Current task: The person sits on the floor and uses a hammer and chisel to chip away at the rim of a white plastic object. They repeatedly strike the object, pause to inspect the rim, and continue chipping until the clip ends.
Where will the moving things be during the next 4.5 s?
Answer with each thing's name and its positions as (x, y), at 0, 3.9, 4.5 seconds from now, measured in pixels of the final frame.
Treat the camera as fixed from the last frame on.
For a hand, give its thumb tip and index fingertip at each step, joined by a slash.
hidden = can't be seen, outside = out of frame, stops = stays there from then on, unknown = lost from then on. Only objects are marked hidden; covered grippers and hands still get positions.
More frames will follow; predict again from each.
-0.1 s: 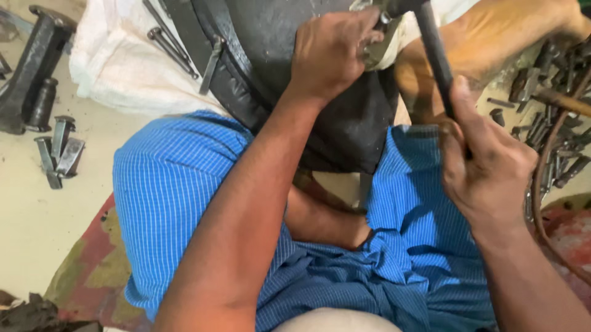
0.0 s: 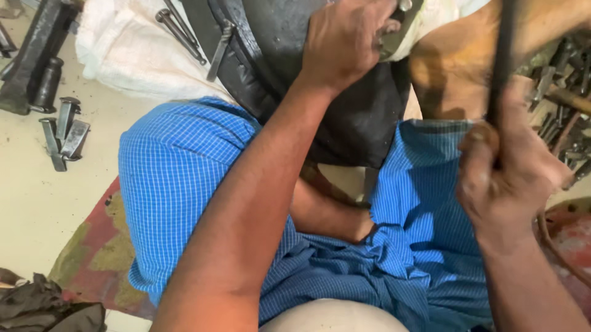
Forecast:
small hammer with dark handle: (503, 55) (447, 62) (473, 69)
thin dark steel punch: (403, 7) (378, 31) (393, 15)
left hand: (387, 25)/outside (375, 19)/(375, 13) (382, 23)/(385, 0)
right hand: (469, 122)/(489, 79) (479, 111)/(498, 64) (479, 106)/(496, 61)

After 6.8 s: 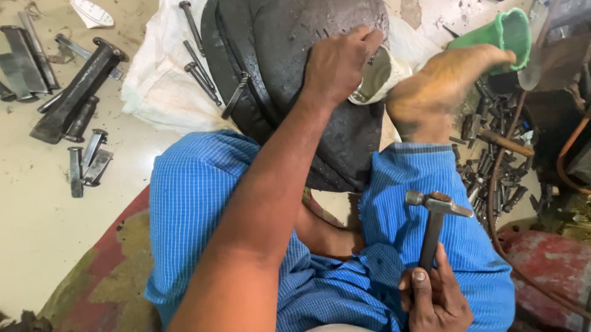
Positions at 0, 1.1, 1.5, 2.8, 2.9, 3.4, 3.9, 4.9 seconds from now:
small hammer with dark handle: (431, 238) (372, 205) (457, 157) (462, 132) (408, 106) (402, 110) (404, 109) (407, 103)
flat steel chisel: (235, 96) (321, 60) (356, 44) (368, 65) (369, 66) (352, 70) (357, 70) (362, 67)
left hand: (363, 47)/(374, 43) (231, 84)/(230, 65) (369, 52)/(363, 36) unknown
right hand: (419, 272)/(438, 247) (377, 216)/(374, 196) (436, 195)/(454, 160) (423, 155)/(447, 124) (416, 154)/(432, 123) (416, 158)/(424, 130) (413, 160)/(418, 128) (415, 156)/(433, 126)

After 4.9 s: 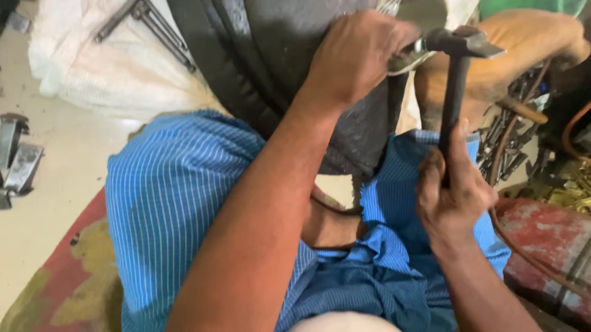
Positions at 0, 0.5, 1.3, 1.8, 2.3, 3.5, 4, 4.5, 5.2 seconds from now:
small hammer with dark handle: (452, 100) (492, 138) (449, 103) (441, 101) (423, 105) (437, 98) (498, 133) (491, 145) (388, 188)
flat steel chisel: (413, 47) (420, 37) (412, 51) (408, 48) (390, 55) (401, 46) (425, 58) (447, 27) outside
left hand: (413, 39)/(404, 47) (405, 35)/(414, 27) (405, 44)/(408, 40) (396, 39)/(408, 23) (387, 41)/(398, 27) (395, 37)/(401, 30) (396, 32)/(404, 26) (393, 36)/(406, 19) (374, 34)/outside
right hand: (450, 164)/(483, 133) (462, 177)/(511, 151) (445, 159)/(472, 129) (448, 172)/(473, 153) (422, 160)/(445, 134) (432, 155)/(457, 130) (457, 166)/(501, 153) (444, 175)/(480, 153) (359, 212)/(379, 176)

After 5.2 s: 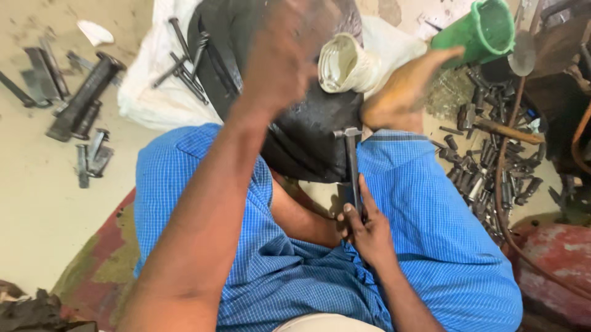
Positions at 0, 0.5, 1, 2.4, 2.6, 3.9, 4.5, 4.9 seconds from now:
white hollow embossed vessel: (351, 65) (360, 69) (427, 232) (393, 314) (393, 315) (402, 328) (404, 327) (384, 309)
left hand: (310, 72)/(313, 24) (338, 97)/(372, 64) (404, 251)/(384, 189) (341, 308)/(334, 266) (360, 325)/(335, 266) outside/(367, 279) outside/(399, 284) outside/(411, 278)
right hand: (348, 208)/(362, 178) (337, 220)/(346, 192) (423, 277)/(481, 232) outside/(445, 276) outside/(435, 275) outside/(419, 274) outside/(410, 270) (377, 317)/(392, 264)

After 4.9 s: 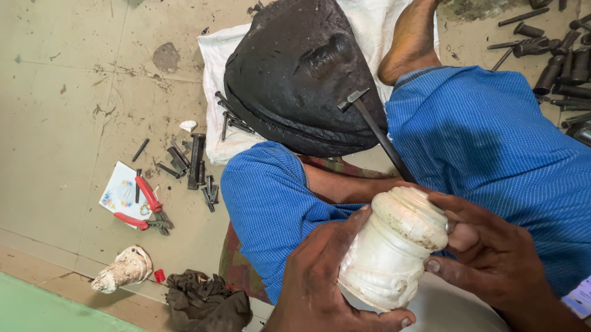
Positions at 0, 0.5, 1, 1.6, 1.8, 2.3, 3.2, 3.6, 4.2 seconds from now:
small hammer with dark handle: (380, 137) (380, 137) (380, 137) (380, 137) (380, 137) (380, 137) (389, 129) (412, 144) (416, 127)
white hollow embossed vessel: (392, 251) (391, 254) (393, 255) (344, 192) (330, 79) (324, 72) (329, 53) (327, 61) (327, 58)
left hand: (410, 320)/(369, 213) (406, 320)/(363, 216) (419, 323)/(369, 216) (337, 208)/(359, 188) (300, 133)/(242, 83) (330, 95)/(296, 48) (336, 82)/(309, 37) (338, 90)/(313, 39) (225, 118)/(222, 116)
right hand: (433, 264)/(436, 203) (432, 268)/(434, 204) (432, 264)/(427, 206) (382, 215)/(350, 176) (356, 102)/(333, 62) (355, 74)/(327, 49) (383, 197)/(377, 151) (401, 183)/(408, 146) (411, 174)/(408, 167)

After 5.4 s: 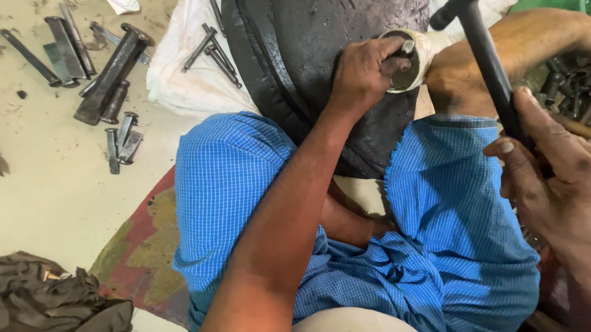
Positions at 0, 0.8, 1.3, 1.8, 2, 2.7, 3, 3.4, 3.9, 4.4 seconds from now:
small hammer with dark handle: (494, 78) (523, 72) (495, 75) (453, 76) (420, 66) (550, 103) (505, 71) (438, 68) (474, 76) (445, 68)
flat steel chisel: (404, 49) (410, 32) (411, 43) (409, 44) (400, 41) (406, 36) (405, 38) (408, 36) (410, 31) (408, 31)
left hand: (410, 56)/(401, 43) (399, 49)/(400, 32) (401, 48)/(402, 32) (393, 44)/(398, 24) (398, 43)/(400, 22) (409, 48)/(405, 25) (404, 56)/(400, 33) (407, 51)/(403, 31) (397, 51)/(396, 32) (392, 55)/(392, 28)
right hand: (503, 147)/(521, 96) (489, 145)/(494, 86) (474, 150)/(477, 112) (472, 149)/(476, 110) (466, 136)/(471, 98) (497, 147)/(503, 111) (487, 139)/(486, 100) (481, 148)/(482, 107) (466, 157)/(465, 118) (466, 145)/(467, 103)

